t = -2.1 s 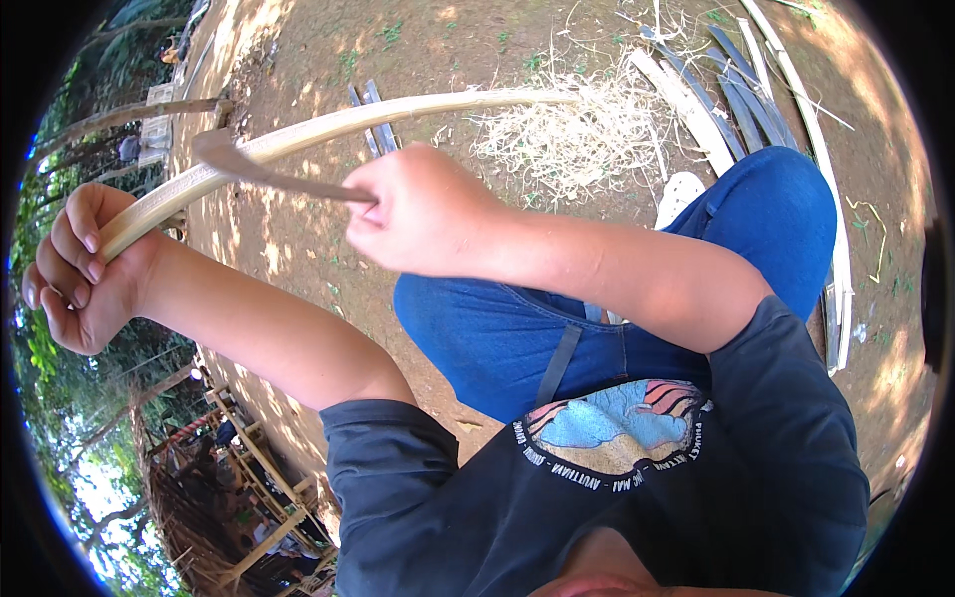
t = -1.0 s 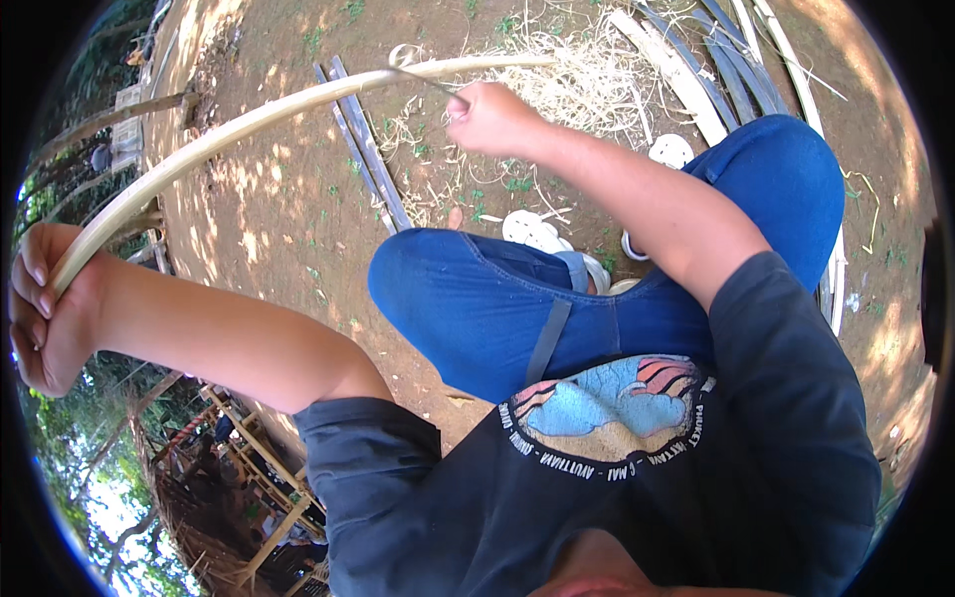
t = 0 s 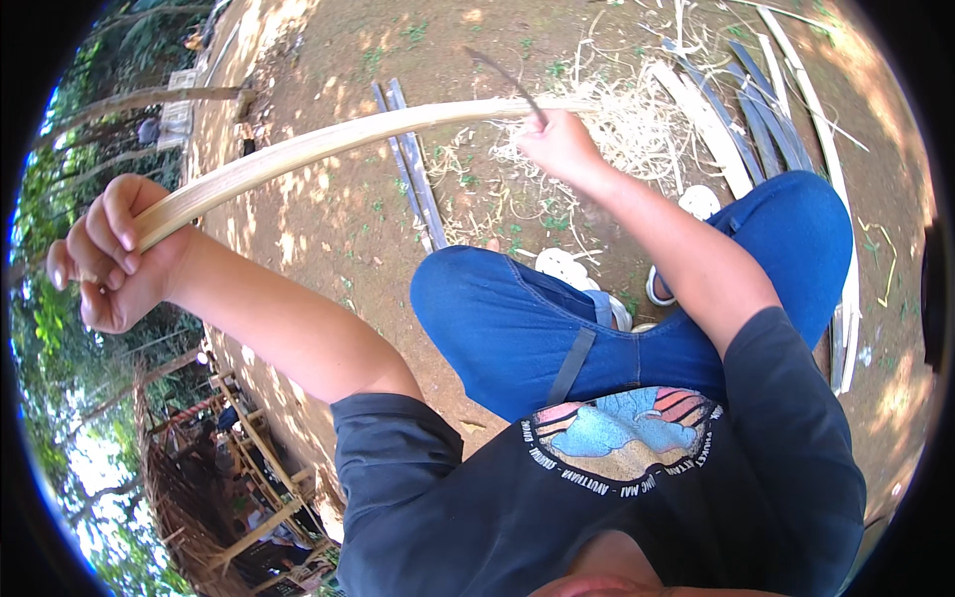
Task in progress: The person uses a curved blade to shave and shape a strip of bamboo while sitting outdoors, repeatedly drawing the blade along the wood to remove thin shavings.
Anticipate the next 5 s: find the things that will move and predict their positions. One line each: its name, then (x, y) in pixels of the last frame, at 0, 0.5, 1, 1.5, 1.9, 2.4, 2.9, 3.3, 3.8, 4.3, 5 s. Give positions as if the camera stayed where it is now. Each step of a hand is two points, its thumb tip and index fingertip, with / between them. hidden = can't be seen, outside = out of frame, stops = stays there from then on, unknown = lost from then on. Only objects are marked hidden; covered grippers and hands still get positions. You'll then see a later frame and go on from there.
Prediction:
long bamboo strip: (366, 128) (335, 141) (340, 145) (337, 151) (304, 155) (358, 146) (348, 147) (300, 189) (310, 191) (315, 171) (325, 186)
curved sickle blade: (537, 113) (347, 211) (560, 118) (476, 149) (534, 129) (481, 151) (561, 104) (361, 225) (405, 207) (322, 248) (422, 205)
left hand: (83, 286)/(66, 288) (80, 271)/(72, 276) (82, 305)/(79, 315) (92, 295)/(89, 304) (98, 280)/(79, 249) (101, 291)/(101, 289) (112, 289)/(107, 265) (110, 317)/(134, 286) (113, 299)/(124, 289) (102, 295)/(106, 268) (110, 313)/(113, 280)
right hand: (526, 142)/(539, 147) (383, 233)/(412, 231) (543, 146)/(560, 151) (483, 187)/(503, 188) (521, 157)/(544, 159) (489, 172)/(498, 183) (542, 124)/(559, 129) (365, 256)/(398, 249) (407, 233)/(439, 219) (340, 272)/(374, 263) (423, 228)/(444, 230)

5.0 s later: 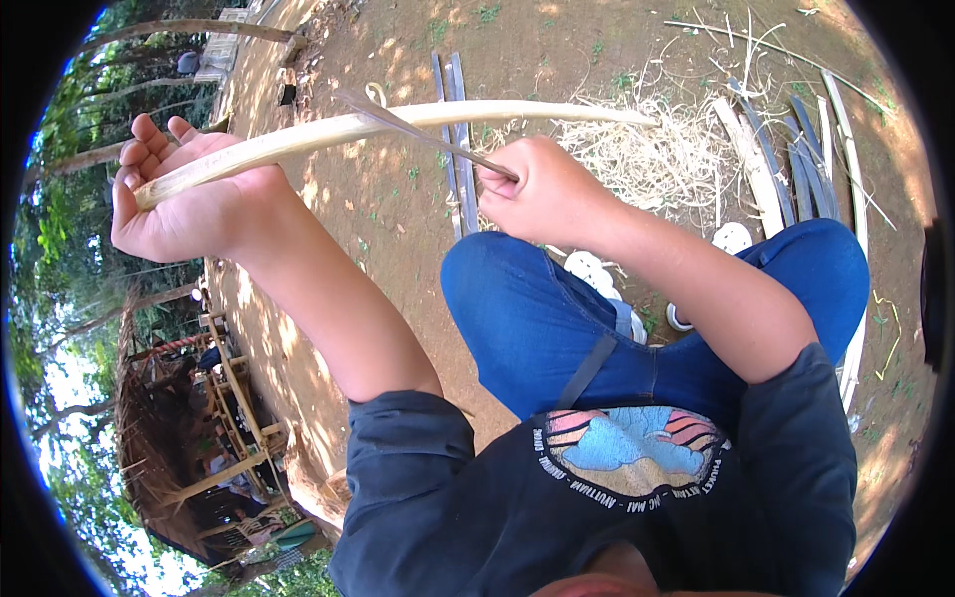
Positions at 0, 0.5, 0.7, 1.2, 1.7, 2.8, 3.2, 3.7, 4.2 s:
long bamboo strip: (403, 116) (397, 89) (395, 89) (402, 91) (410, 82) (410, 94) (415, 93) hidden hidden
curved sickle blade: (492, 166) (648, 145) (480, 146) (564, 127) (412, 146) (433, 162) (630, 137) (524, 115) (636, 88)
left hand: (116, 203)/(130, 165) (123, 159)/(138, 132) (115, 172)/(132, 145) (105, 170)/(126, 149) (104, 161)/(126, 128) (108, 169)/(126, 142) (108, 172)/(129, 144) unknown
right hand: (488, 189)/(509, 196) (633, 164)/(642, 168) (481, 177)/(517, 177) (567, 163)/(575, 171) (439, 176)/(477, 179) (440, 192)/(479, 190) (612, 155)/(622, 163) (525, 154)/(549, 155) (609, 109)/(618, 121)

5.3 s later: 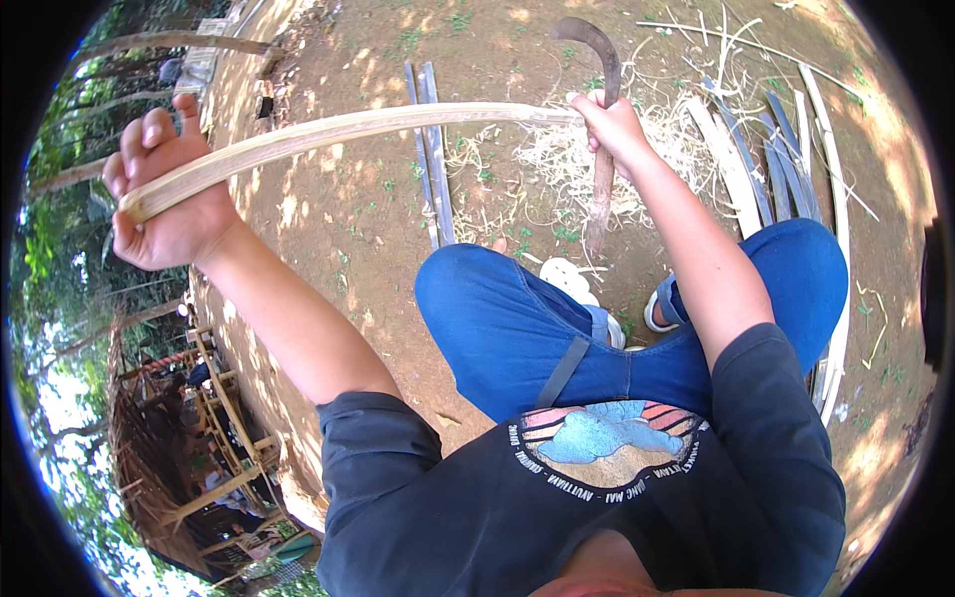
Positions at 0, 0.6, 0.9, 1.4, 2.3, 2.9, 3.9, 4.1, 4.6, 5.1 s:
long bamboo strip: (366, 121) (328, 164) (289, 134) (399, 52) (528, 17) outside (355, 90) (350, 116) (261, 156) (352, 171)
curved sickle blade: (610, 97) (573, 100) (557, 96) (570, 75) (610, 38) (651, 13) (651, 18) (600, 72) (596, 105) (606, 145)
left hand: (116, 220)/(120, 195) (62, 287)/(100, 250) unknown
right hand: (571, 100)/(587, 117) (531, 138)/(534, 118) (507, 143)/(511, 111) (502, 111)/(524, 96) (523, 67)/(566, 67) (569, 30)/(583, 21) (570, 50)/outside (545, 102)/(557, 48) (544, 128)/(563, 106) (570, 171)/(579, 166)

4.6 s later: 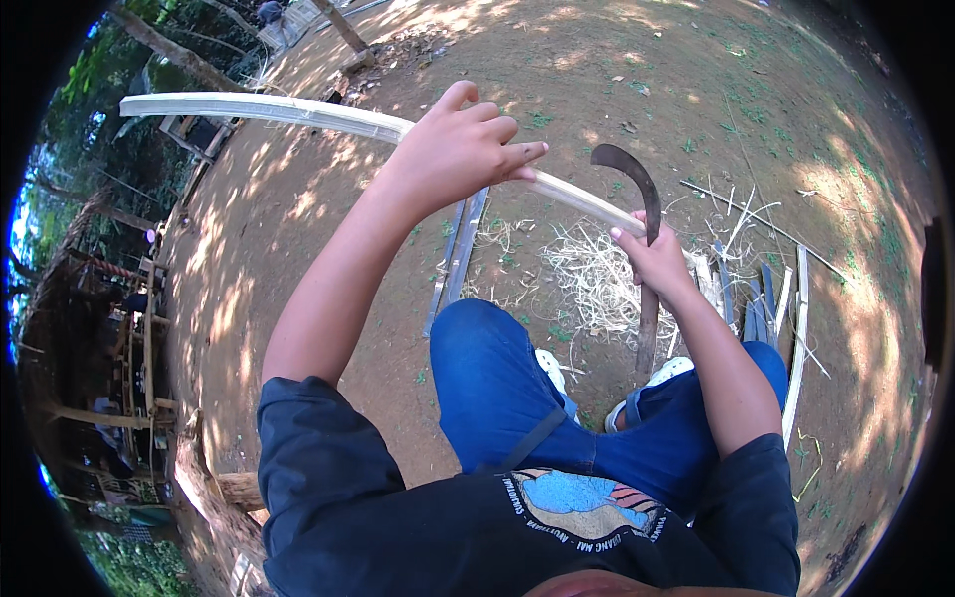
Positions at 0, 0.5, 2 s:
long bamboo strip: (403, 131) (436, 194) (544, 143)
curved sickle blade: (652, 231) (640, 264) (609, 244)
left hand: (520, 172)/(537, 144) (306, 217)/(324, 199) outside
right hand: (613, 233)/(627, 223) (608, 273)/(613, 274) (579, 253)/(584, 241)

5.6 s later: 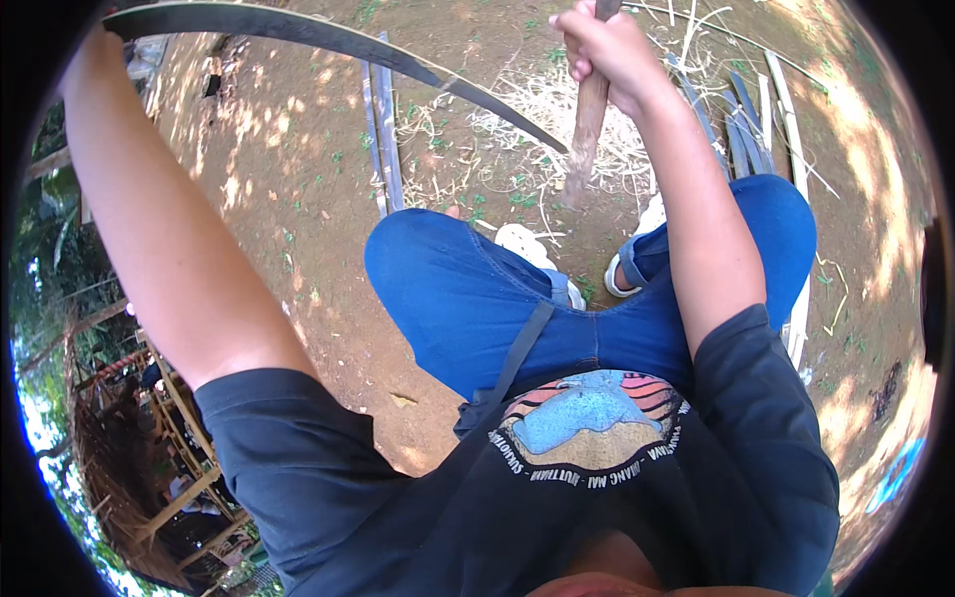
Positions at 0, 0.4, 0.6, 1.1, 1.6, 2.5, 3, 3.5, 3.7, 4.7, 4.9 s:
long bamboo strip: hidden (371, 47) (382, 36) (398, 11) (393, 4) (368, 20) (326, 17) (302, 20) (342, 10) (372, 36) (378, 46)
curved sickle blade: (594, 82) (638, 76) (640, 23) (598, 29) (561, 23) (579, 118) (448, 75) (574, 98) (528, 48) (393, 78) (403, 90)
right hand: (556, 24)/(584, 39) (614, 3)/(639, 22) (588, 15)/(618, 34) (544, 35)/(585, 49) (500, 42)/(549, 58) (558, 134)/(568, 137) (418, 116)/(456, 115) (551, 109)/(566, 117) (478, 81)/(514, 90) (385, 120)/(442, 114) (382, 129)/(432, 120)

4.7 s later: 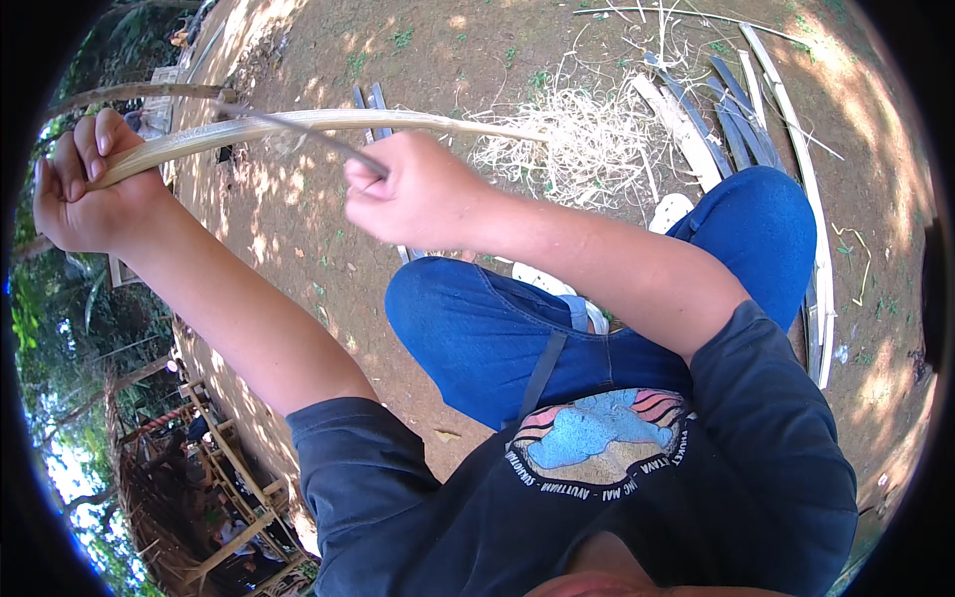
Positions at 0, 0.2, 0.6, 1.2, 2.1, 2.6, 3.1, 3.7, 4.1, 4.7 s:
long bamboo strip: (343, 119) (349, 129) (340, 130) (329, 130) (343, 135) (333, 131) (334, 142) (333, 141) (332, 142) (321, 131)
curved sickle blade: (366, 161) (379, 166) (502, 163) (401, 160) (511, 161) (445, 159) (410, 192) (428, 176) (500, 144) (420, 158)
right hand: (368, 199)/(414, 187) (370, 204)/(410, 190) (484, 194)/(507, 195) (396, 198)/(431, 184) (511, 185)/(520, 190) (442, 189)/(470, 185) (412, 223)/(445, 211) (419, 207)/(453, 204) (476, 161)/(496, 166) (418, 194)/(446, 194)

